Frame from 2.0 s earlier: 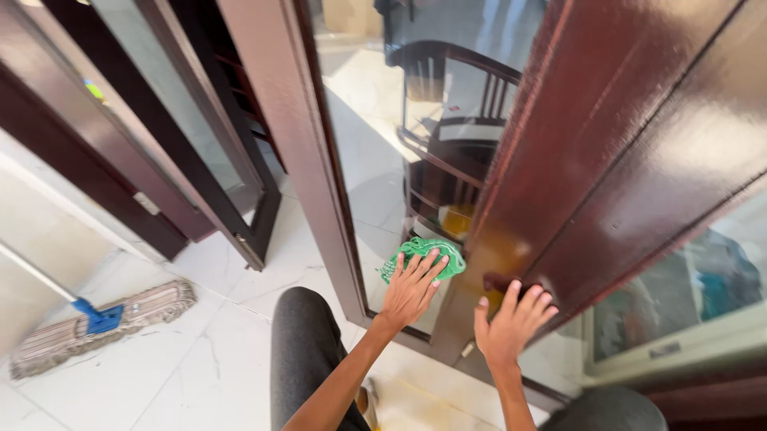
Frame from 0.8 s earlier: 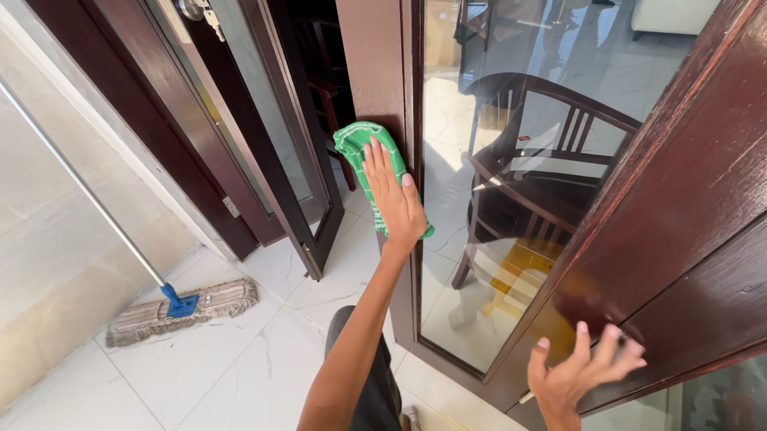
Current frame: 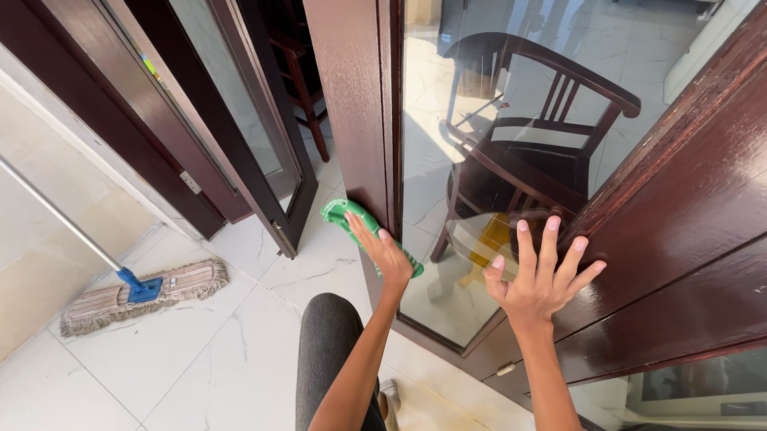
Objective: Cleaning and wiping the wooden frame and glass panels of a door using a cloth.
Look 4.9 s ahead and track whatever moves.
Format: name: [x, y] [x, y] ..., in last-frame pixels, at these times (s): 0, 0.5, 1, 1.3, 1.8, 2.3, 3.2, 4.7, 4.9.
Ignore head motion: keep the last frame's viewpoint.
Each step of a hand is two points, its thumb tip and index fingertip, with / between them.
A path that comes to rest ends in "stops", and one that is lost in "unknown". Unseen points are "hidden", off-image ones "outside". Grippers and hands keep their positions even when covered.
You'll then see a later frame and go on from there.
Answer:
green cloth with white stripes: [369, 235] [361, 199] [367, 169] [375, 219] [383, 274] [389, 293] [396, 208] [379, 293] [390, 306]
left hand: [381, 231]/[356, 213] [383, 194]/[354, 168] [403, 168]/[380, 136] [389, 215]/[363, 191] [369, 257]/[351, 254] [368, 281]/[358, 282] [428, 220]/[418, 190] [368, 281]/[362, 281] [373, 293]/[370, 300]
right hand: [506, 254]/[523, 221] [503, 259]/[523, 225] [505, 259]/[524, 226] [505, 256]/[523, 223] [507, 257]/[524, 225] [511, 256]/[529, 225] [523, 258]/[550, 226] [553, 288]/[580, 265] [557, 282]/[589, 261]

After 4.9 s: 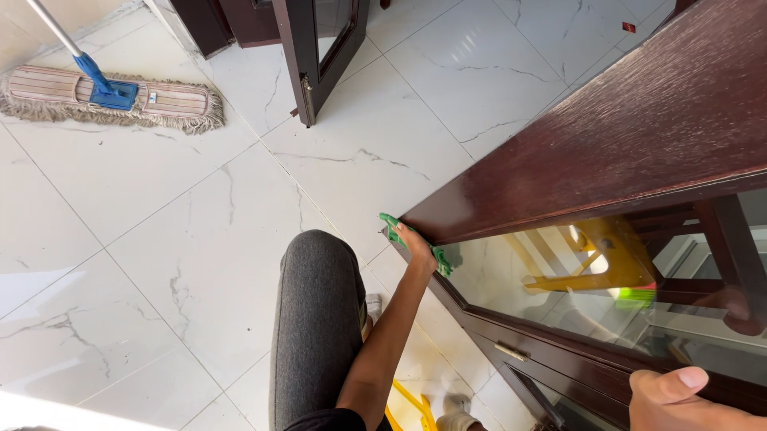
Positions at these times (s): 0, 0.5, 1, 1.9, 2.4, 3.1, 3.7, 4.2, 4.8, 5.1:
green cloth with white stripes: [412, 242] [494, 227] [489, 194] [408, 217] [413, 240] [524, 279] [635, 211] [500, 245] [738, 267] [720, 192]
left hand: [400, 223]/[391, 225] [480, 211]/[446, 203] [530, 232]/[527, 183] [408, 212]/[395, 205] [400, 226]/[397, 230] [520, 255]/[483, 227] [652, 269]/[685, 216] [526, 266]/[497, 225] outside/[758, 254] [745, 254]/outside
right hand: [691, 371]/outside [708, 362]/outside [752, 392]/outside unknown

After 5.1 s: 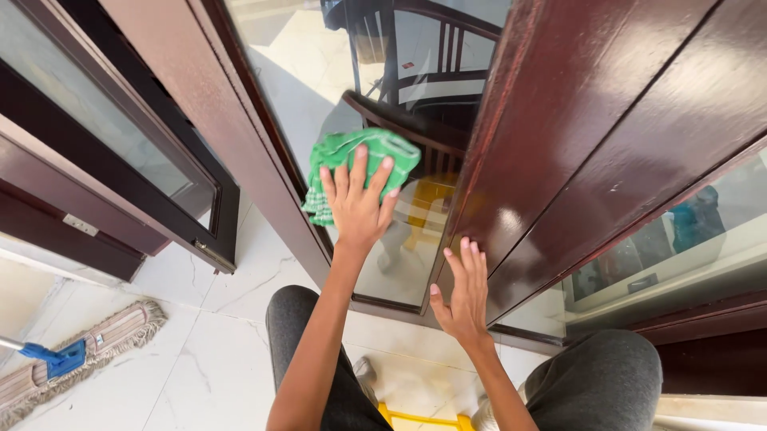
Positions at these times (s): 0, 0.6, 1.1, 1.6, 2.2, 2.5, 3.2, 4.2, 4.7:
green cloth with white stripes: [355, 172] [383, 272] [400, 194] [380, 256] [392, 246] [414, 210] [418, 258] [420, 312] [557, 316]
left hand: [394, 185]/[388, 159] [354, 259]/[365, 248] [428, 210]/[415, 179] [412, 257]/[383, 245] [396, 240]/[368, 236] [448, 228]/[436, 196] [438, 277]/[437, 253] [404, 287]/[413, 280] [419, 282]/[423, 267]
right hand: [434, 284]/[453, 250] [431, 303]/[434, 275] [433, 307]/[436, 278] [427, 316]/[439, 281] [430, 322]/[441, 292] [432, 316]/[444, 288] [431, 318]/[443, 286] [433, 323]/[423, 329] [545, 311]/[550, 293]

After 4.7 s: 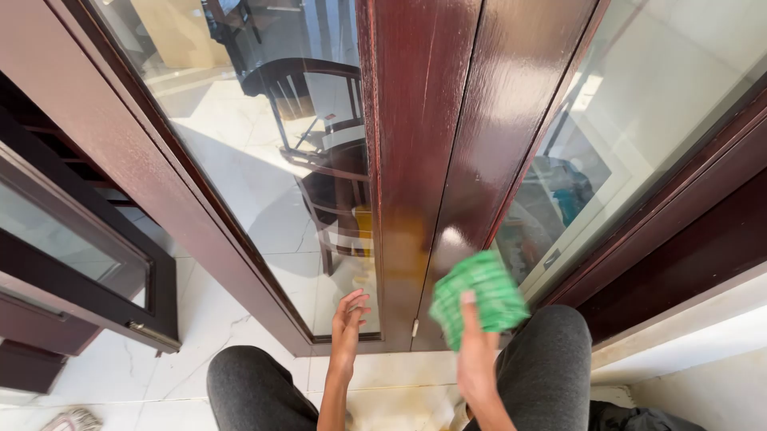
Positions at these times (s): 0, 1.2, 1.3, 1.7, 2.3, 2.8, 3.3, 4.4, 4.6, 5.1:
green cloth with white stripes: [479, 299] [424, 295] [424, 293] [401, 188] [403, 298] [405, 315] [505, 269] [398, 220] [407, 264] [389, 256]
left hand: [364, 305]/[365, 291] [405, 313]/[412, 313] [410, 309]/[416, 315] [410, 300]/[428, 294] [333, 302]/[347, 297] [331, 301]/[343, 296] [340, 300]/[350, 299] [337, 307]/[349, 305] stops
right hand: [468, 296]/[471, 282] [410, 314]/[390, 286] [410, 312]/[392, 281] [366, 223]/[342, 172] [388, 310]/[370, 283] [396, 337]/[384, 302] [495, 271]/[487, 268] [381, 255]/[383, 196] [393, 294]/[391, 241] [370, 282]/[378, 237]

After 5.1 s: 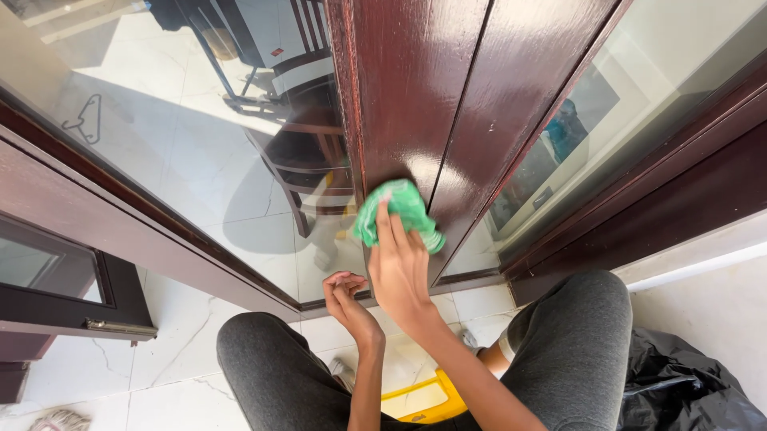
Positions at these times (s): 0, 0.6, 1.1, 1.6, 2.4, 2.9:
green cloth with white stripes: [398, 217] [405, 161] [421, 265] [476, 223] [443, 248] [451, 144]
left hand: [339, 279]/[351, 276] [341, 282]/[353, 277] [346, 285]/[356, 280] [368, 282]/[382, 280] [385, 286]/[397, 285] [383, 289]/[394, 286]
right hand: [378, 249]/[385, 197] [351, 191]/[356, 138] [408, 291]/[385, 263] [456, 238]/[475, 205] [418, 266]/[401, 239] [403, 185]/[396, 117]

